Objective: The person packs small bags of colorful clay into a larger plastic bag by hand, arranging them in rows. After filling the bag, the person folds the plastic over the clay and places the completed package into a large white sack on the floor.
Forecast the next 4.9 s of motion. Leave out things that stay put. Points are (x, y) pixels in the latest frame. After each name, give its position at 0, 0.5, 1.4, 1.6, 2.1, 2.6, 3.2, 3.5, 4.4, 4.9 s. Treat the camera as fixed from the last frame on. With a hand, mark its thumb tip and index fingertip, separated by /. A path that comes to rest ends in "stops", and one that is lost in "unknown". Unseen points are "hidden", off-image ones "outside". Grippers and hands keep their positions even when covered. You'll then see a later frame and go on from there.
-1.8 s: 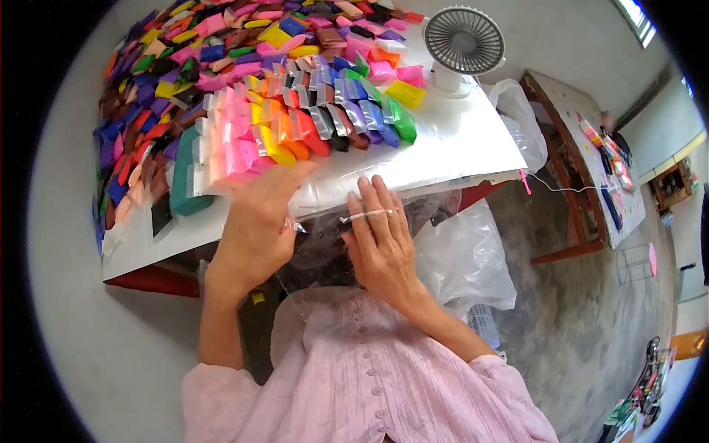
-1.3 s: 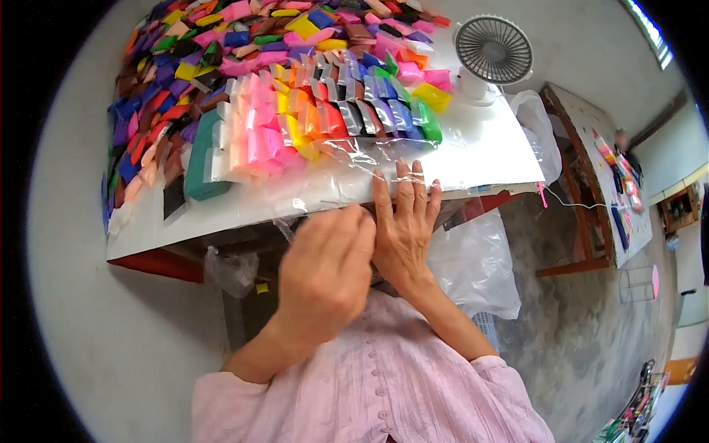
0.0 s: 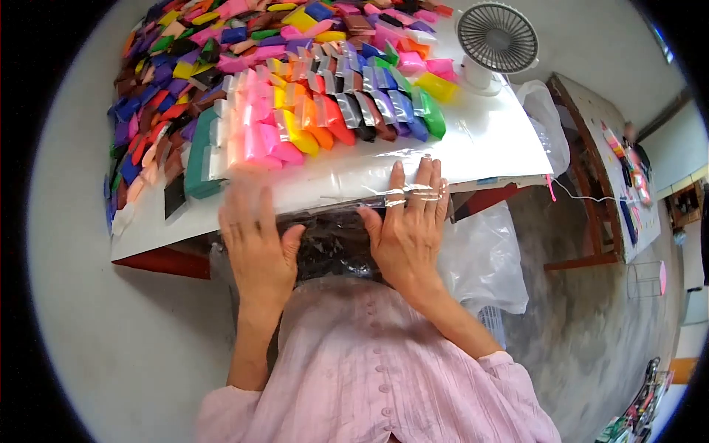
large clear plastic bag: (336, 213) (341, 216) (337, 203) (336, 199) (335, 195) (330, 194) (339, 195) (336, 193) (348, 198) (349, 198)
green and blue clay packets: (421, 117) (421, 117) (421, 117) (421, 117) (427, 109) (432, 113) (418, 202) (396, 210) (419, 165) (419, 159)
left hand: (298, 224)/(264, 184) (301, 226)/(281, 189) (369, 196)/(372, 169) (373, 196)/(375, 173) (376, 191)/(386, 164) (375, 185)/(391, 160) (390, 164)/(401, 154) (379, 157)/(398, 141) (389, 189)/(387, 159) (391, 188)/(393, 152)
right hand: (361, 207)/(404, 164) (368, 209)/(398, 165) (418, 171)/(445, 141) (399, 114)/(437, 91) (416, 110)/(441, 99) (423, 113)/(448, 109) (418, 211)/(444, 173) (388, 220)/(415, 183) (408, 182)/(444, 163) (411, 188)/(444, 162)

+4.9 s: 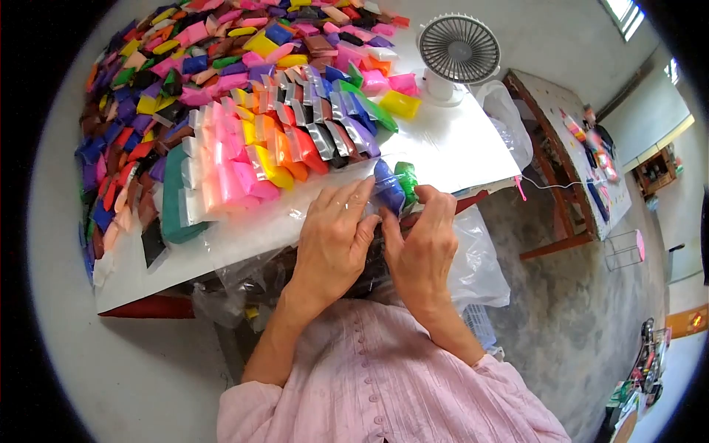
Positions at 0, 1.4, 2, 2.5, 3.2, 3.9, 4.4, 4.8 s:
large clear plastic bag: (332, 230) (314, 232) (313, 230) (310, 231) (316, 237) (322, 234) (326, 232) (328, 234)
purple and brown clay packets: (359, 140) (359, 140) (354, 130) (391, 117) (376, 212) (372, 209) (360, 184) (355, 188)
left hand: (372, 215)/(370, 180) (380, 217)/(379, 180) (374, 218)/(378, 179) (374, 200)/(377, 190) (332, 171)/(383, 190) (357, 217)/(343, 187) (343, 208)/(338, 189) (345, 207)/(341, 187)
right hand: (391, 213)/(420, 184) (348, 131)/(389, 130) (351, 143)/(378, 140) (394, 120)/(408, 110) (376, 226)/(395, 199) (378, 229)/(394, 201) (359, 231)/(374, 213) (393, 228)/(405, 221)

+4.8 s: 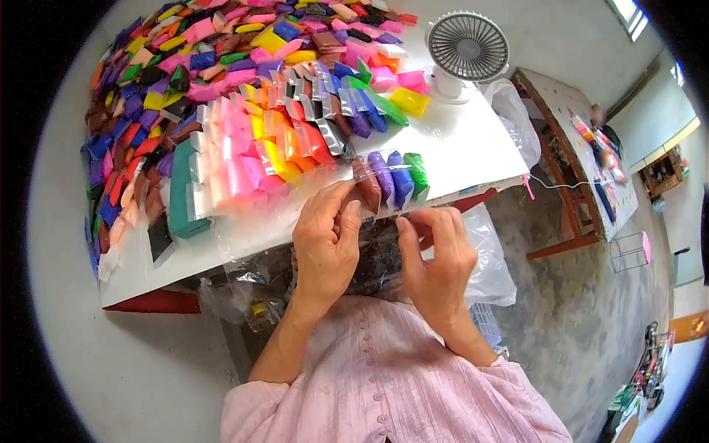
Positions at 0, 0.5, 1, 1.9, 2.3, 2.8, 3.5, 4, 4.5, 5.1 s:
large clear plastic bag: (337, 229) (329, 234) (320, 235) (315, 228) (313, 238) (321, 237) (326, 235) (326, 233) (320, 234) (315, 233)
black and red clay packets: (329, 142) (329, 142) (317, 139) (336, 118) (356, 214) (358, 216) (346, 194) (345, 188) (309, 194) (309, 194)
left hand: (355, 202)/(350, 183) (357, 208)/(353, 182) (358, 215)/(356, 189) (349, 197)/(358, 182) (295, 180)/(352, 162) (318, 184)/(345, 172) (329, 212)/(323, 200) (333, 211)/(327, 187) (337, 221)/(325, 195) (337, 235)/(334, 209)
right hand: (403, 225)/(414, 218) (387, 161)/(403, 159) (303, 142)/(351, 142) (342, 120)/(376, 119) (365, 221)/(372, 196) (361, 235)/(387, 201) (351, 226)/(369, 215) (350, 229)/(362, 211) (339, 202)/(353, 192) (275, 155)/(305, 156)

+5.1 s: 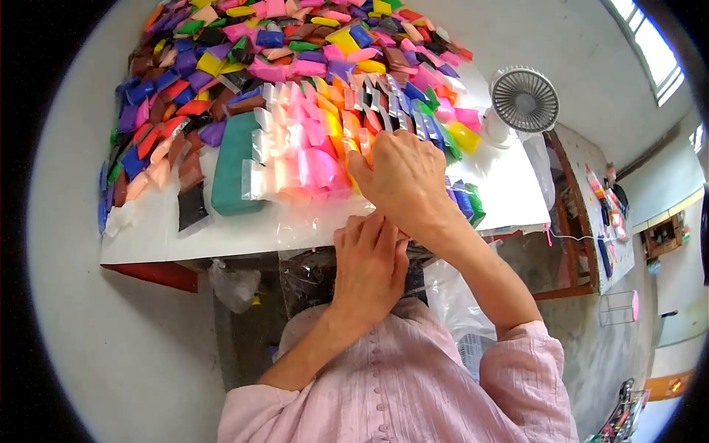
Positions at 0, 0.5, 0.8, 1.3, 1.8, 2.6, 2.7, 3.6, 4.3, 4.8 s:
large clear plastic bag: (377, 241) (378, 240) (378, 242) (383, 242) (387, 244) (389, 242) (391, 242) (392, 237) (381, 232) (381, 233)
orange and yellow clay packets: (357, 157) (357, 157) (356, 156) (399, 133) (405, 238) (391, 225) (389, 217) (386, 197) stops
left hand: (397, 247)/(400, 224) (396, 249)/(400, 222) (390, 248)/(399, 231) (384, 239)/(392, 201) (376, 233)/(383, 191) (362, 229)/(360, 205) (367, 228)/(363, 216) (374, 232)/(363, 199) (375, 238)/(374, 208) (368, 237)/(371, 211)
right hand: (353, 158)/(379, 166) (355, 160)/(380, 164) (355, 166)/(378, 157) (404, 136)/(433, 118) (404, 244)/(430, 218) (385, 241)/(420, 219) (379, 233)/(415, 219) (392, 248)/(400, 234) (313, 170)/(339, 167) (320, 171)/(347, 167)

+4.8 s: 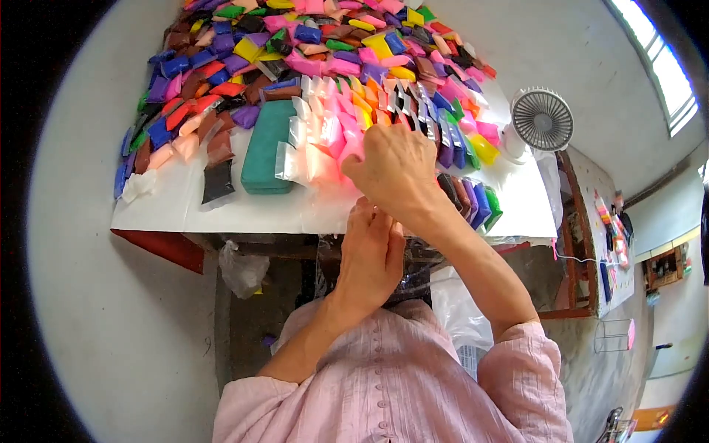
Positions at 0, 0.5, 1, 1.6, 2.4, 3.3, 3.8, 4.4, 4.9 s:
large clear plastic bag: (404, 225) (410, 230) (411, 230) (415, 230) (430, 229) (432, 230) (430, 228) (419, 230) (419, 226)
two pink clay packets: (352, 156) (403, 211) (400, 216) (392, 218) (379, 200) (389, 194) stops
peach and white clay packets: (310, 165) (310, 165) (310, 165) (310, 165) (310, 165) (310, 165) (310, 165) (286, 155) (289, 161)
left hand: (392, 228)/(398, 204) (378, 225)/(395, 198) (360, 226)/(372, 181) (363, 205)/(367, 184) (377, 239)/(360, 202) (375, 230)/(365, 199) (375, 234)/(364, 200) (396, 255)/(386, 212) (399, 253)/(393, 225)
right hand: (354, 161)/(377, 162) (413, 210)/(414, 198) (401, 226)/(417, 209) (389, 235)/(420, 206) (377, 224)/(406, 202) (375, 243)/(389, 216) (396, 231)/(406, 227) (260, 179)/(307, 171) (270, 178)/(313, 173)

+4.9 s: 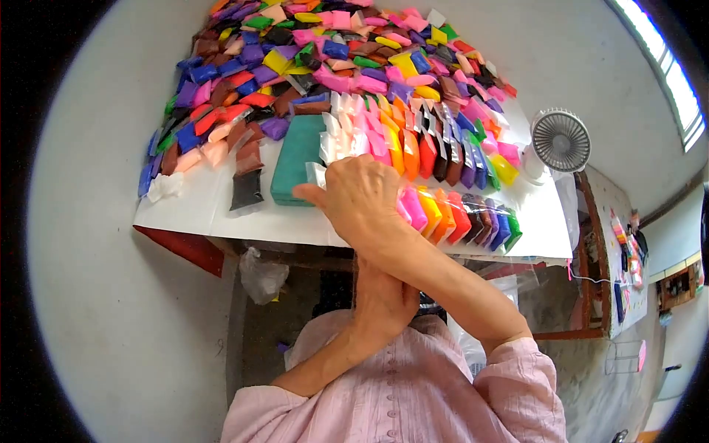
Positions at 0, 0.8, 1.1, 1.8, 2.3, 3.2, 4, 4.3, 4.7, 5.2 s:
peach and white clay packets: (318, 175) (331, 168) (330, 169) (433, 220) (411, 236) (397, 234) (391, 222) (389, 218) (388, 217) (385, 212)
left hand: (421, 269)/(416, 243) (422, 274)/(418, 245) (420, 274)/(417, 247) (400, 255)/(388, 217) (383, 255)/(384, 204) (394, 268)/(388, 212) (374, 261)/(371, 265) (371, 266)/(372, 269) (359, 262)/(357, 265) (377, 257)/(376, 263)
right hand: (300, 191)/(342, 189) (336, 188)/(350, 186) (341, 187)/(346, 187) (429, 223)/(433, 214) (422, 241)/(426, 233) (401, 250)/(427, 229) (386, 235)/(414, 238) (381, 231)/(412, 237) (380, 233)/(413, 237) (382, 228)/(409, 232)

